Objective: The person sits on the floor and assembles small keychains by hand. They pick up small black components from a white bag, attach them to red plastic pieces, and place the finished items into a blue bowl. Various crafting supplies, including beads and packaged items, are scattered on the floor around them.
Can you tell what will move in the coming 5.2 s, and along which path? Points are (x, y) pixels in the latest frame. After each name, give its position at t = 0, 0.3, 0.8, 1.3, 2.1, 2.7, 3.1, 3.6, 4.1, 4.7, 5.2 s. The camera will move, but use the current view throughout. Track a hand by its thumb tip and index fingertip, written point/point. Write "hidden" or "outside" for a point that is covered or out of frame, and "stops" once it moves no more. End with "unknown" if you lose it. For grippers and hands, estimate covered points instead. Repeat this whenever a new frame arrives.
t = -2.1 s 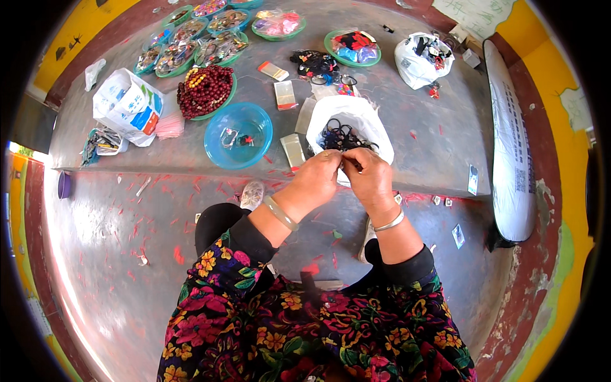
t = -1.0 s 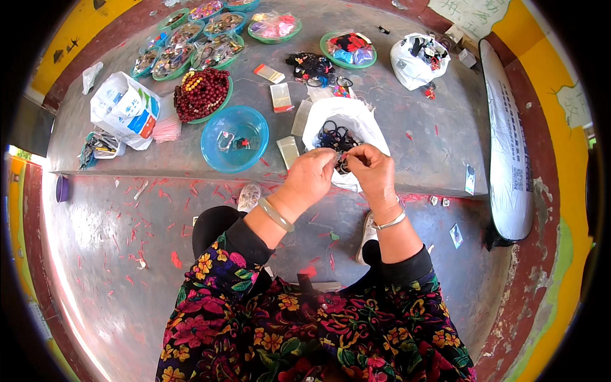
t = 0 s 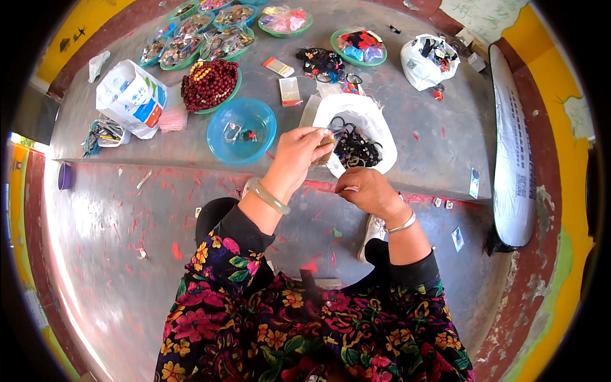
brown item in clear packet: (325, 151) (327, 151) (328, 151) (330, 152) (346, 168) (347, 171) (346, 171) (345, 174) (345, 174) (344, 160) (346, 162)
left hand: (321, 130)/(328, 134) (324, 132)/(332, 136) (327, 134)/(334, 136) (330, 135)/(336, 137) (342, 144)/(352, 147) (345, 151)/(352, 150) (344, 150)/(350, 147) (337, 147)/(348, 146) (340, 146)/(348, 146) (338, 140)/(346, 137) (340, 142)/(349, 140)
right hand: (344, 192)/(341, 189) (343, 205)/(340, 195) (346, 209)/(338, 202) (344, 213)/(334, 207) (361, 153)/(357, 145) (360, 155)/(357, 145) (357, 157)/(354, 146) (358, 160)/(350, 153) (359, 161)/(349, 155) (365, 147)/(360, 138) (359, 151)/(358, 145)

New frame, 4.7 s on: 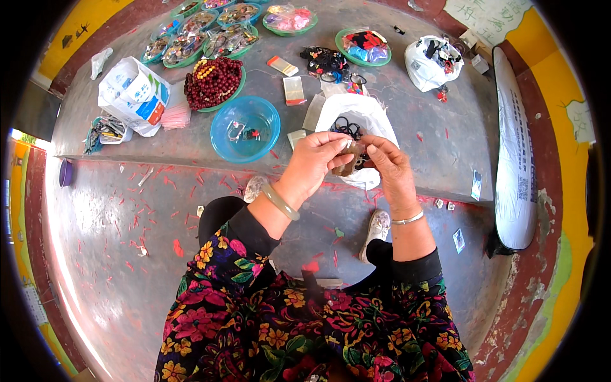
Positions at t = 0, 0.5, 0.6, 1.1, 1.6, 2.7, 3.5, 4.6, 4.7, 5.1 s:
left hand: (343, 140)/(351, 137) (346, 142)/(354, 141) (344, 141)/(354, 141) (349, 146)/(355, 144) (349, 148)/(353, 149) (340, 141)/(343, 144) (347, 143)/(351, 146) (346, 150)/(348, 149) (347, 148)/(350, 148) (354, 153)/(355, 154)
right hand: (370, 148)/(365, 139) (364, 152)/(363, 146) (365, 152)/(365, 146) (364, 151)/(364, 148) (367, 151)/(364, 149) (374, 143)/(365, 145) (364, 149)/(361, 149) (354, 155)/(354, 154) (357, 153)/(356, 153) (378, 143)/(375, 146)

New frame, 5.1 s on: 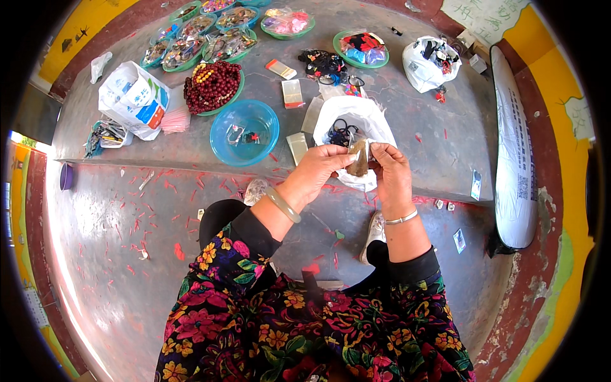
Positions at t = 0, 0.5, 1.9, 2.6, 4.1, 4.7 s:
brown item in clear packet: (358, 159) (357, 156) (250, 126) stops
stack of clear red-edged bags: (297, 147) (297, 147) (297, 147) (297, 132) (388, 162) (367, 160)
left hand: (352, 155)/(353, 156) (357, 159)/(358, 158) (290, 166)/(291, 169) (307, 158)/(289, 154) (357, 159)/(362, 155) (354, 159)/(358, 158)
right hand: (376, 145)/(372, 147) (372, 146)/(371, 150) (368, 154)/(360, 151) (371, 160)/(363, 158) (373, 145)/(373, 145) (365, 152)/(370, 152)

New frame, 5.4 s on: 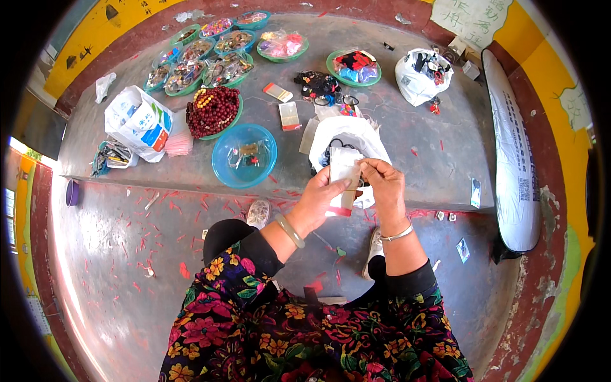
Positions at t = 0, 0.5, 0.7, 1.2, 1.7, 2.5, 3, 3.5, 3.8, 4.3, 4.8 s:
stack of clear red-edged bags: (344, 180) (344, 179) (344, 180) (350, 186) (315, 178) (301, 164) stops
single clear red-edged bag: hidden (360, 177) (363, 177) (372, 175) (382, 163) (367, 177) (360, 176) (348, 163) (346, 165) (350, 162) (356, 162)
left hand: (347, 181)/(351, 170) (348, 180)/(352, 168) (349, 182)/(353, 169) (354, 188)/(358, 174) (317, 176)/(321, 168) (285, 183)/(285, 183) (348, 175)/(353, 158) (334, 165)/(337, 166) (338, 170)/(341, 169) stops
right hand: (363, 165)/(360, 162) (370, 163)/(363, 160) (372, 162)/(366, 161) (385, 157)/(379, 155) (413, 152)/(406, 150) (395, 155)/(388, 155) (384, 160)/(378, 160) (364, 166)/(361, 160) (348, 184)/(347, 183) (354, 180)/(352, 178) (360, 172)/(364, 174)

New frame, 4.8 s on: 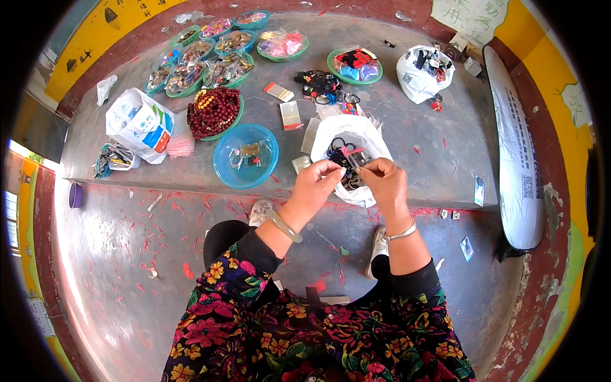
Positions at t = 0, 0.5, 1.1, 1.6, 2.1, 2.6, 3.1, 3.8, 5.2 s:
single clear red-edged bag: (357, 161) (340, 162) (350, 167) (354, 164) (347, 177) (345, 181) (345, 194) stops
left hand: (342, 173)/(343, 168) (342, 168)/(349, 165) (347, 174)/(350, 173) (346, 173)/(350, 170) (332, 158)/(344, 164) (337, 169)/(345, 170) (337, 186)/(341, 187) (341, 202)/(340, 203) (338, 189)/(337, 192)
right hand: (361, 171)/(365, 173) (345, 182)/(351, 173) (356, 181)/(356, 182) (357, 177)/(358, 178) (350, 191)/(354, 190) (352, 194)/(355, 193) (357, 206)/(360, 204) unknown

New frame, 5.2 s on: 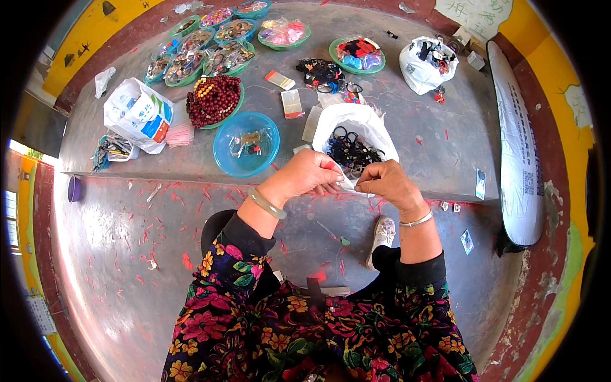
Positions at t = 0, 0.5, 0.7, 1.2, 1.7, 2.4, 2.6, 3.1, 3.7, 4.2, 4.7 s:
single clear red-edged bag: (347, 186) (346, 187) (346, 187) (339, 175) (342, 173) (347, 171) (352, 162) (351, 169) (355, 168) (364, 163) (367, 161)
left hand: (341, 177)/(340, 180) (341, 182)/(341, 184) (341, 183)/(341, 184) (337, 176)/(334, 180) (334, 181)/(329, 178) (344, 177)/(337, 169) (341, 173)/(339, 161) (341, 173)/(342, 172) (344, 173)/(346, 168) stops
right hand: (359, 188)/(361, 187) (357, 190)/(359, 187) (358, 191)/(359, 189) (352, 177)/(349, 166) (344, 190)/(346, 191) (355, 178)/(357, 180) (359, 166)/(356, 169) (355, 172)/(351, 170) stops

